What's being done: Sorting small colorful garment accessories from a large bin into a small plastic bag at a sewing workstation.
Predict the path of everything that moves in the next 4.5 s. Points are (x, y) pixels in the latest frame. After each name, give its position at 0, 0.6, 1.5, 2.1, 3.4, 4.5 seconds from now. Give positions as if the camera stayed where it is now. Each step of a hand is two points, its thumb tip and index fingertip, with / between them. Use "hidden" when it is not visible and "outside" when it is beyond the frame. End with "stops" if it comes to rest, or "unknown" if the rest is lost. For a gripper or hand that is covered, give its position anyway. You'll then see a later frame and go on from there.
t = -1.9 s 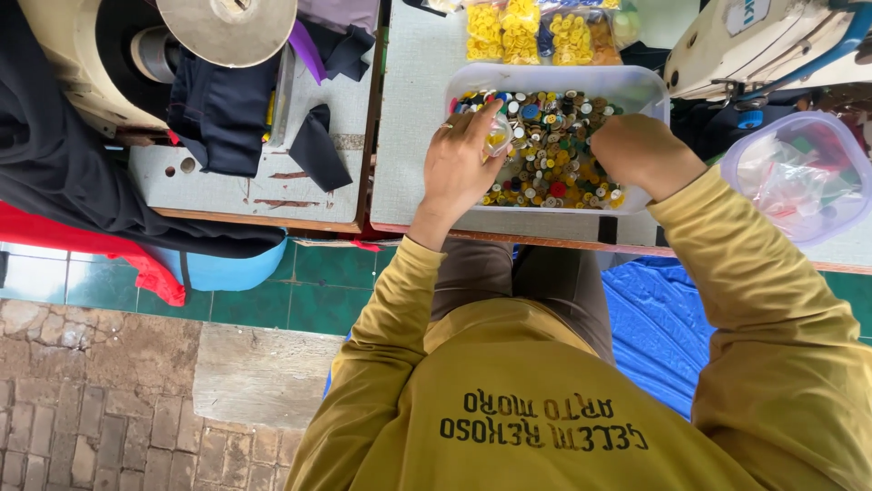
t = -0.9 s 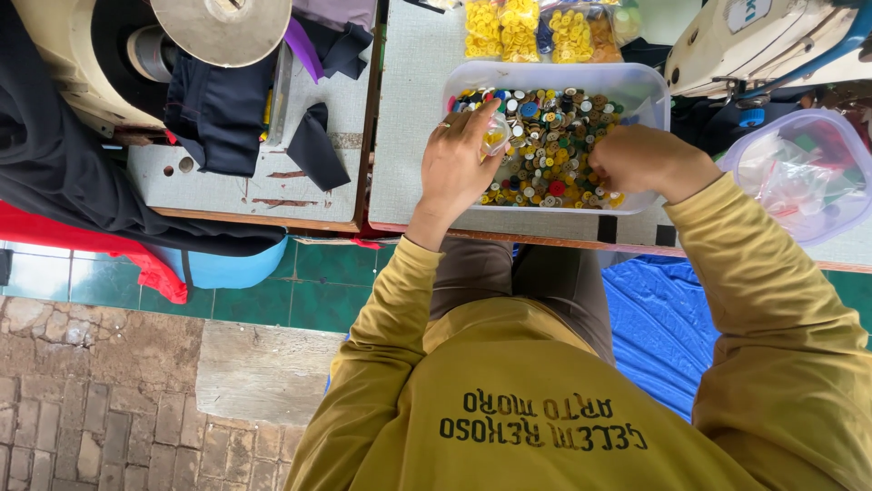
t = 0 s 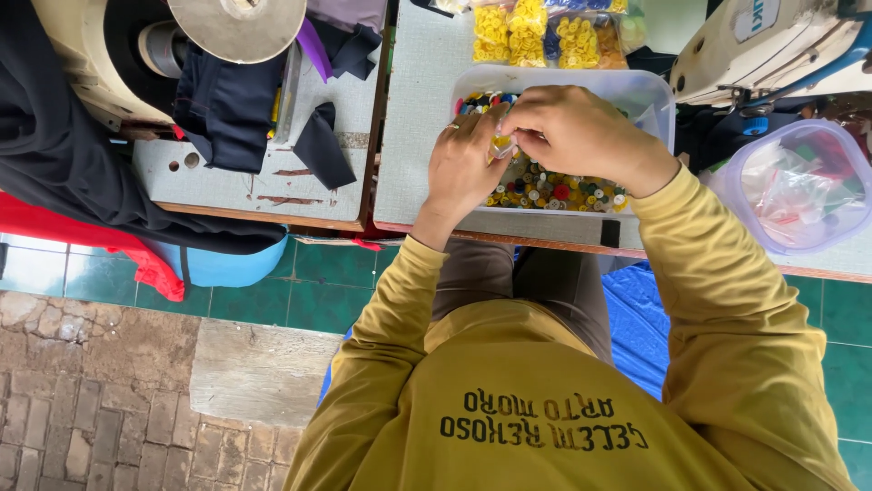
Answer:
right hand: (519, 131)/(506, 137) (566, 120)/(568, 120) (560, 171)/(562, 170) (519, 127)/(534, 143) (619, 166)/(615, 157) (595, 209)/(612, 190)

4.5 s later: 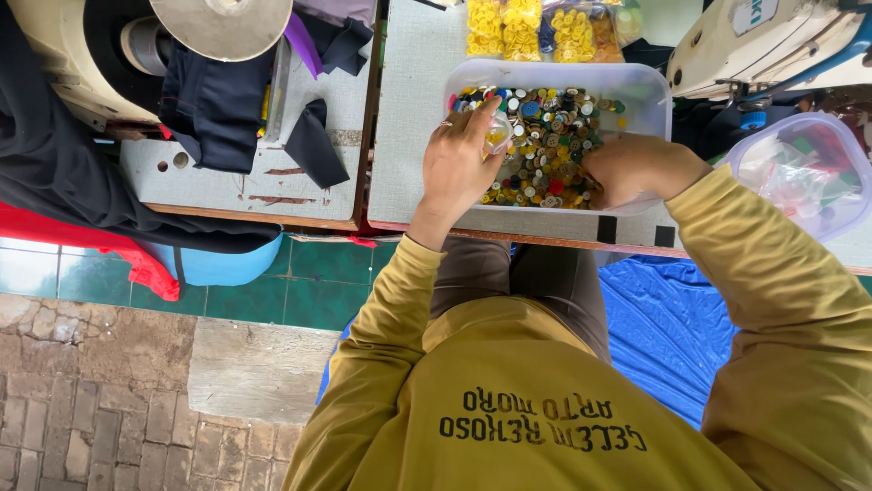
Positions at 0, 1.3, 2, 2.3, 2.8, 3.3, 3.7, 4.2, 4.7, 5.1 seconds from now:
small clear zip bag of yellow buttons: (496, 134) (493, 131) (519, 101) (513, 118) (514, 125) (510, 127) (501, 133) (516, 137) stops
left hand: (505, 144)/(497, 102) (500, 140)/(496, 99) (524, 121)/(508, 77) (506, 111)/(518, 96) (529, 140)/(529, 106) (525, 151)/(524, 146) (516, 146)/(514, 120) (534, 161)/(533, 136) (531, 152)/(526, 126) (531, 158)/(527, 130)
right hand: (592, 205)/(608, 185) (530, 164)/(516, 163) (519, 140)/(504, 101) (534, 131)/(522, 103) (529, 118)/(527, 103) (526, 124)/(514, 103) (523, 132)/(518, 141) (573, 125)/(553, 115) (623, 142)/(630, 160) (613, 164)/(616, 164)

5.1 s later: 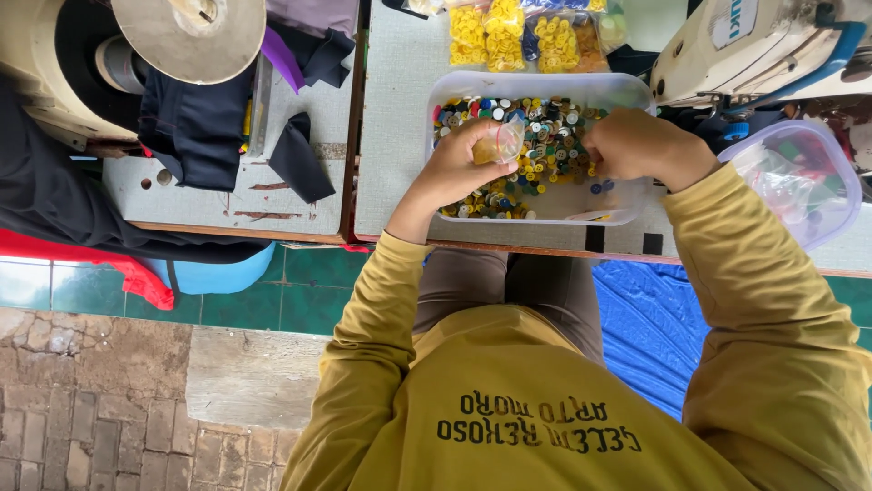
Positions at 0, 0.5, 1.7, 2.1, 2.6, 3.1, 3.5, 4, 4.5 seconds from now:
small clear zip bag of yellow buttons: (499, 145) (498, 146) (494, 149) (489, 145) (483, 133) (481, 137) (496, 143) stops
left hand: (515, 168)/(511, 140) (515, 167)/(510, 141) (515, 166)/(510, 144) (514, 158)/(507, 142) (508, 151)/(491, 130) (480, 146)/(474, 130) (487, 154)/(487, 138) stops
right hand: (600, 169)/(603, 168) (587, 174)/(601, 161) (520, 137)/(513, 144) (499, 131)/(503, 136) (540, 170)/(542, 164) (539, 155)/(540, 158) (538, 155)/(536, 154) (535, 182)/(536, 180) (527, 133)/(526, 131)

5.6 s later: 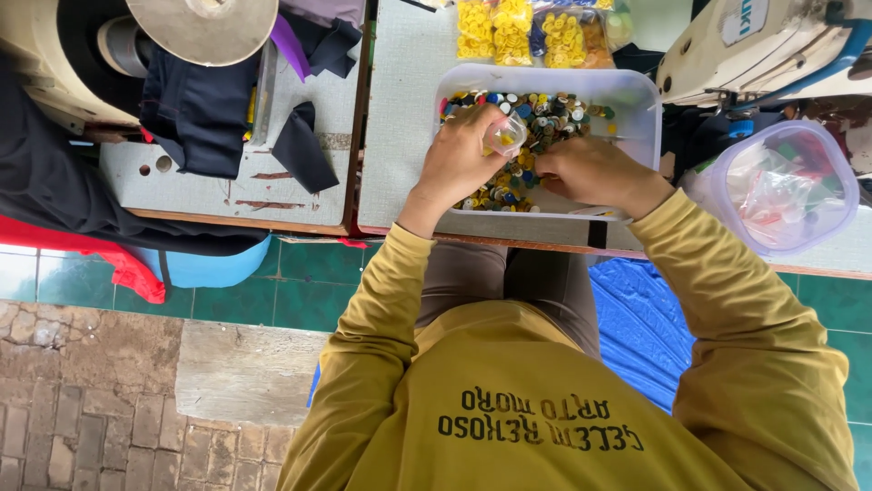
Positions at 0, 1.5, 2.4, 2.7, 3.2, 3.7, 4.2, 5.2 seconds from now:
small clear zip bag of yellow buttons: (504, 136) (502, 135) (496, 128) (497, 130) (488, 118) stops
left hand: (509, 151)/(505, 132) (509, 149)/(502, 131) (505, 139)/(497, 121) (507, 142)/(499, 123) (497, 124)/(491, 106) stops
right hand: (547, 185)/(543, 180) (537, 118)/(533, 118) (524, 145)/(518, 151) (539, 94)/(546, 99) (530, 170)/(505, 164) (528, 144)/(508, 136) (511, 173)/(506, 176) (494, 160)/(488, 164)

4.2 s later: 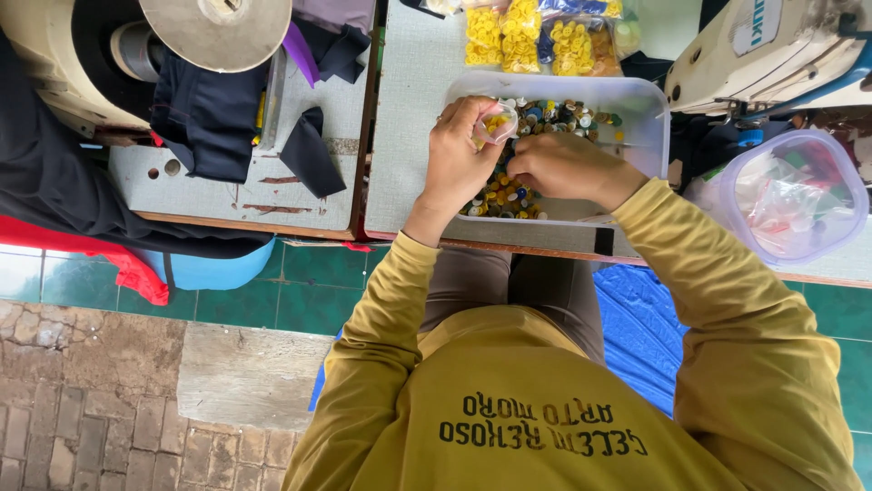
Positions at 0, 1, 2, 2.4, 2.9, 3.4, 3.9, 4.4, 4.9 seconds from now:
right hand: (520, 179)/(514, 182) (504, 166)/(497, 170) (483, 182)/(489, 177) (503, 156)/(494, 161) (523, 88)/(522, 95) (482, 184)/(492, 186) (541, 117)/(536, 117) (503, 190)/(495, 193) (501, 198)/(493, 200)

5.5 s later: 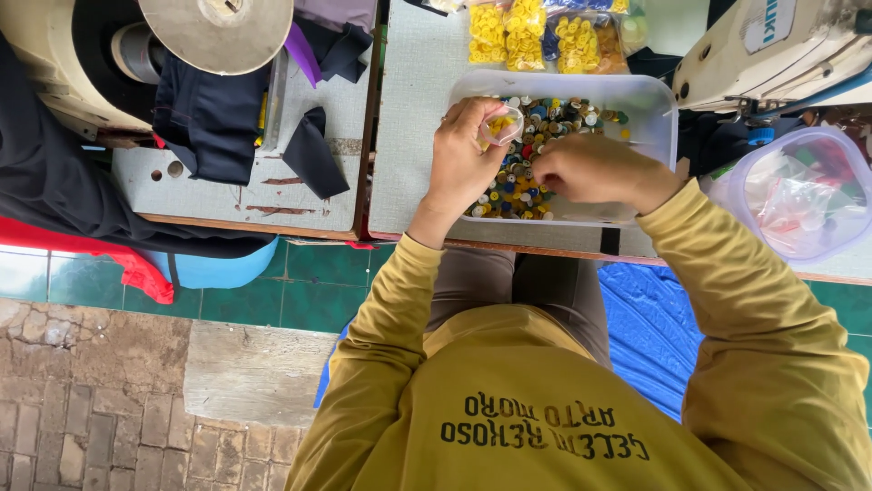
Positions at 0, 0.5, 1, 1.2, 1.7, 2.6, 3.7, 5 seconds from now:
right hand: (549, 179)/(536, 186) (554, 171)/(545, 174) (532, 170)/(520, 177) (508, 172)/(503, 173) (536, 141)/(534, 148) (521, 213)/(486, 206) (548, 131)/(551, 145) (525, 162)/(521, 166)

